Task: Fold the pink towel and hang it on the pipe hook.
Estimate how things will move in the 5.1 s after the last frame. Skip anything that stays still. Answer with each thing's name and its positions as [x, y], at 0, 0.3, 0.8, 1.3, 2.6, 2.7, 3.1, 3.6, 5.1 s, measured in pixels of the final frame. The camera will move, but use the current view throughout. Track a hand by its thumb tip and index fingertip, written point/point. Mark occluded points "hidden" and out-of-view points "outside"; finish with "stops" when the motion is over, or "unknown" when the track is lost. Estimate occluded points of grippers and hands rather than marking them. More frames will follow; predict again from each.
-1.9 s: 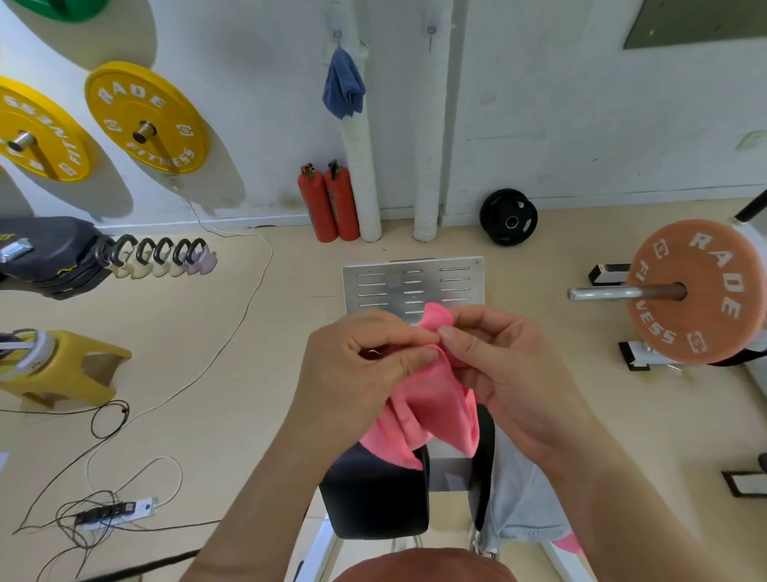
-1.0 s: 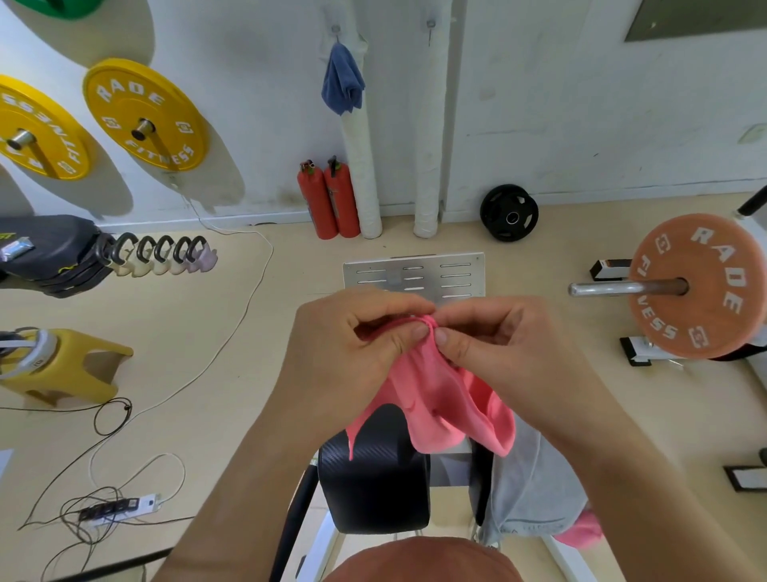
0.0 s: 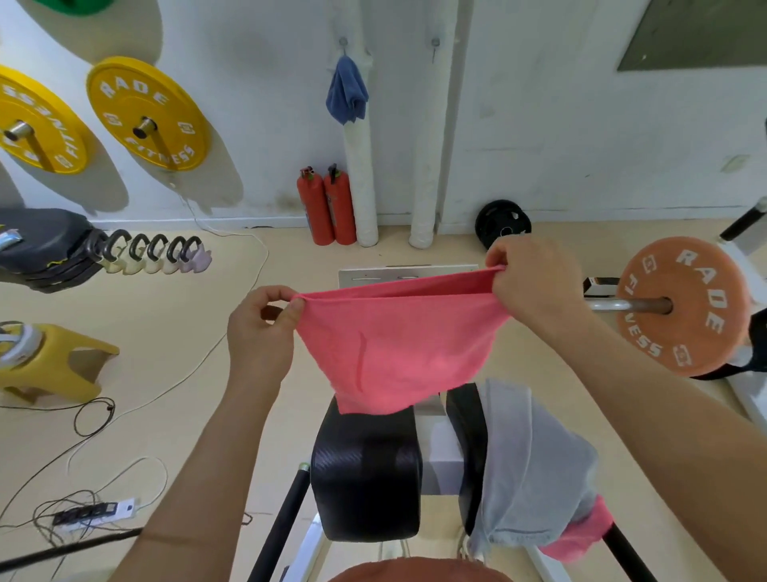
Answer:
pink towel: [398, 340] [392, 321] [357, 313] [365, 386] [367, 440] [367, 445] [361, 373] [333, 350] [299, 346]
left hand: [297, 301]/[300, 295] [280, 291]/[285, 285] [265, 275]/[275, 260] [283, 452]/[290, 448] [282, 501]/[294, 485] [282, 509]/[293, 492] [281, 374]/[277, 349] [273, 342]/[288, 335] [273, 273]/[271, 249]
right hand: [512, 275]/[484, 265] [518, 296]/[502, 308] [472, 243]/[459, 235] [458, 420]/[452, 410] [438, 491]/[442, 478] [436, 503]/[443, 496] [450, 339]/[450, 338] [447, 243]/[445, 247] [403, 307]/[385, 335]

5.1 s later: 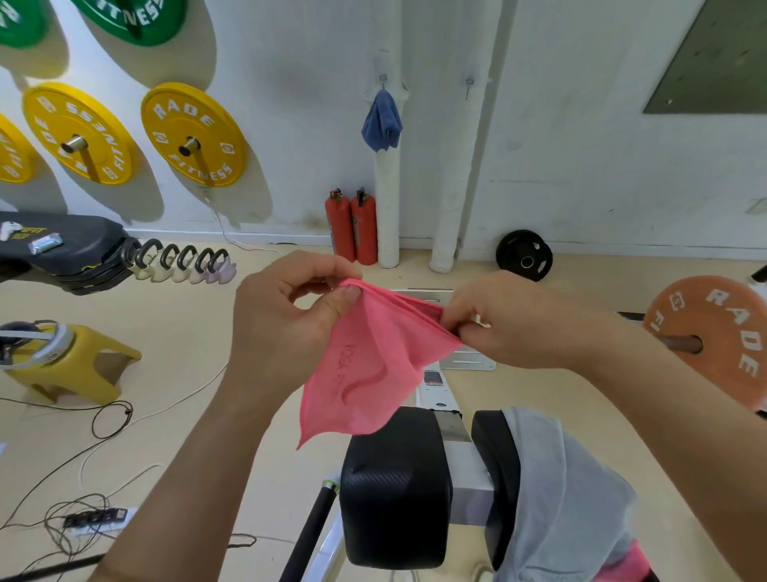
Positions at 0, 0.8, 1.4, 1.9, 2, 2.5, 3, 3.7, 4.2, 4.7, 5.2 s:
pink towel: [372, 358] [411, 347] [399, 350] [429, 393] [433, 398] [414, 317] [410, 383] [399, 482] [390, 536] [373, 528] [384, 500]
left hand: [355, 287]/[361, 265] [351, 298]/[355, 280] [332, 314]/[356, 303] [422, 297]/[437, 285] [421, 321]/[445, 290] [407, 285]/[401, 277] [382, 319]/[380, 318] [361, 547]/[394, 508] outside [349, 550]/[344, 570] [352, 466]/[353, 473]
right hand: [466, 327]/[448, 353] [452, 272]/[458, 280] [441, 284]/[442, 262] [430, 261]/[431, 245] [423, 303]/[420, 279] [441, 292]/[430, 301] [455, 333]/[443, 330] [451, 535]/[422, 518] outside [416, 563]/[407, 558] [422, 474]/[414, 473]

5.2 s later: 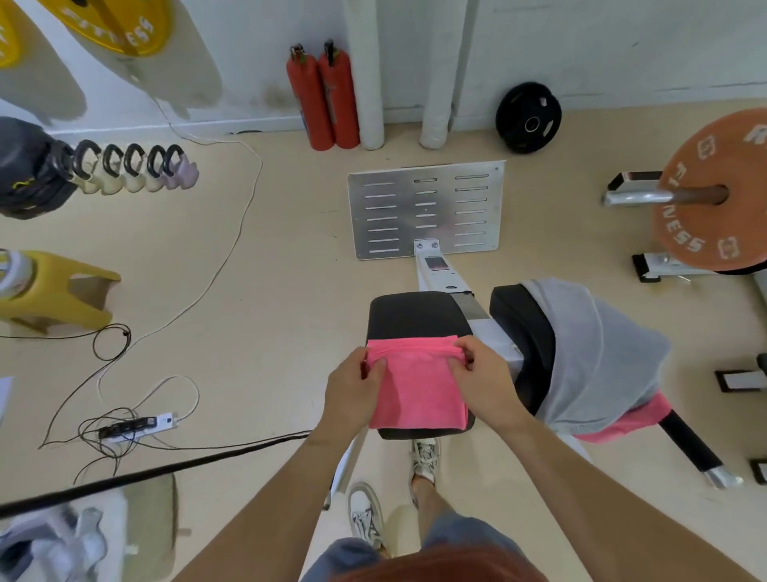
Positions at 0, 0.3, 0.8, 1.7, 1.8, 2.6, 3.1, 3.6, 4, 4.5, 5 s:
pink towel: [417, 384] [415, 382] [416, 382] [217, 363] [139, 380] outside outside outside outside outside outside
left hand: [378, 356]/[379, 363] [376, 349]/[373, 365] [372, 348]/[377, 344] [166, 330]/[171, 324] [88, 330]/[86, 325] outside outside outside outside outside outside
right hand: [455, 355]/[446, 354] [452, 350]/[448, 347] [450, 354]/[453, 357] [209, 328]/[199, 325] [128, 327]/[117, 330] outside outside outside outside outside outside

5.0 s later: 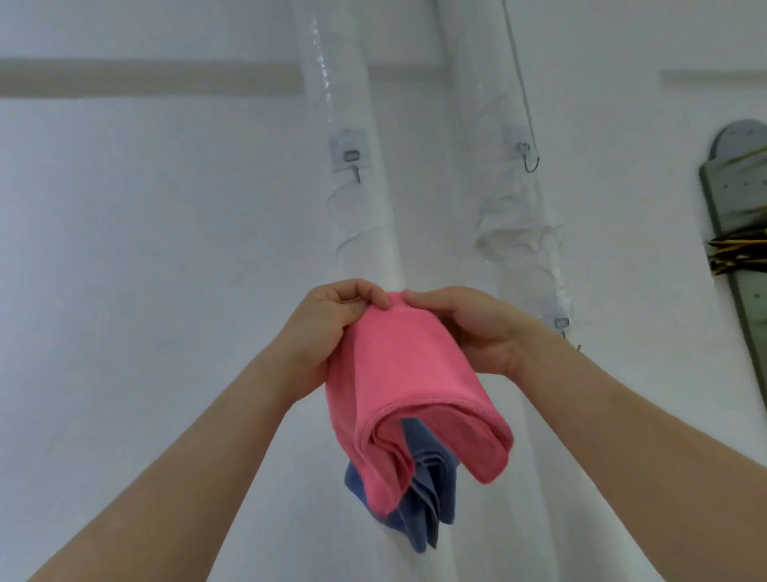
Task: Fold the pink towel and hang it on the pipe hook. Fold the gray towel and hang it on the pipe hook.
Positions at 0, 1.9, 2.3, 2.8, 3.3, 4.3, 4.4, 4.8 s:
pink towel: [410, 386] [361, 208] [355, 222] [349, 225] [358, 231] [433, 282] hidden hidden
left hand: [369, 304]/[389, 311] [342, 203]/[343, 187] [344, 207]/[365, 170] [346, 165]/[358, 152] [374, 205]/[384, 190] [611, 528]/[626, 526] outside unknown
right hand: [400, 303]/[381, 313] [379, 196]/[378, 195] [380, 201]/[348, 160] [348, 182]/[363, 178] [367, 222]/[369, 176] [623, 519]/[600, 510] outside unknown

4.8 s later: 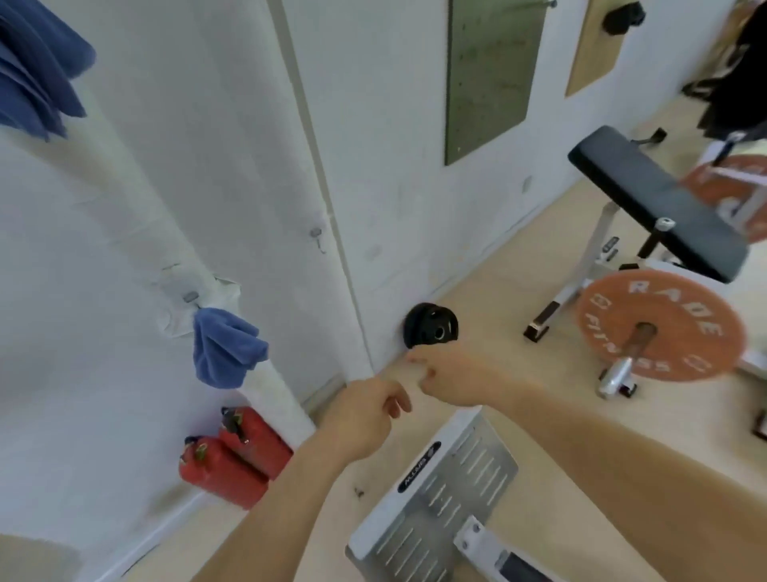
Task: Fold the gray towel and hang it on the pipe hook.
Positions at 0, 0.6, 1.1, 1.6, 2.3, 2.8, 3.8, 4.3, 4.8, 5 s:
left hand: [376, 400]/[411, 405] outside outside outside unknown
right hand: [421, 378]/[405, 357] outside outside outside outside outside outside outside outside outside

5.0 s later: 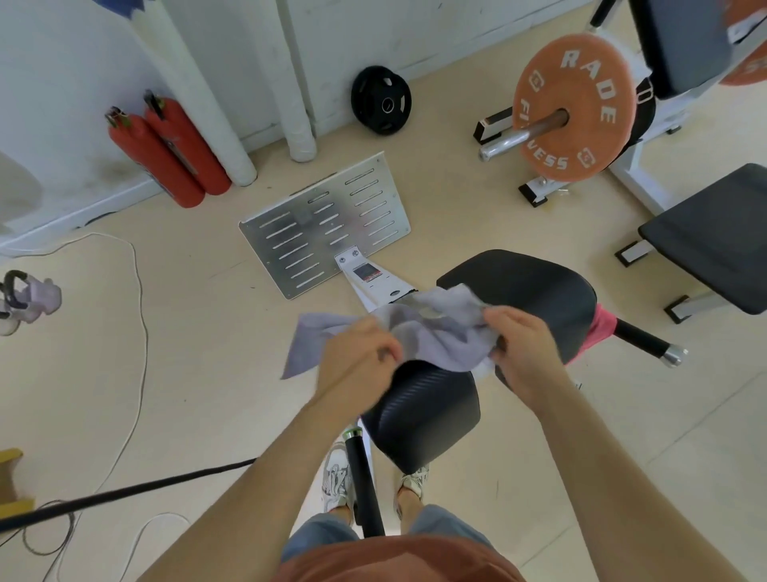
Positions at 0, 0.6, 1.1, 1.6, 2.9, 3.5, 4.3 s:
gray towel: [413, 332] [399, 348] [411, 355] [408, 354] [446, 317] [458, 366] [450, 354]
left hand: [383, 349]/[401, 357] [389, 376]/[386, 382] [415, 364]/[415, 338] [422, 354]/[403, 325] [438, 297]/[442, 290] [467, 308]/[483, 299] [444, 269]/[460, 257]
right hand: [479, 317]/[469, 324] [415, 376]/[420, 389] [439, 356]/[420, 354] [423, 348]/[425, 336] [450, 260]/[452, 296] [465, 260]/[445, 283] [470, 278]/[464, 311]

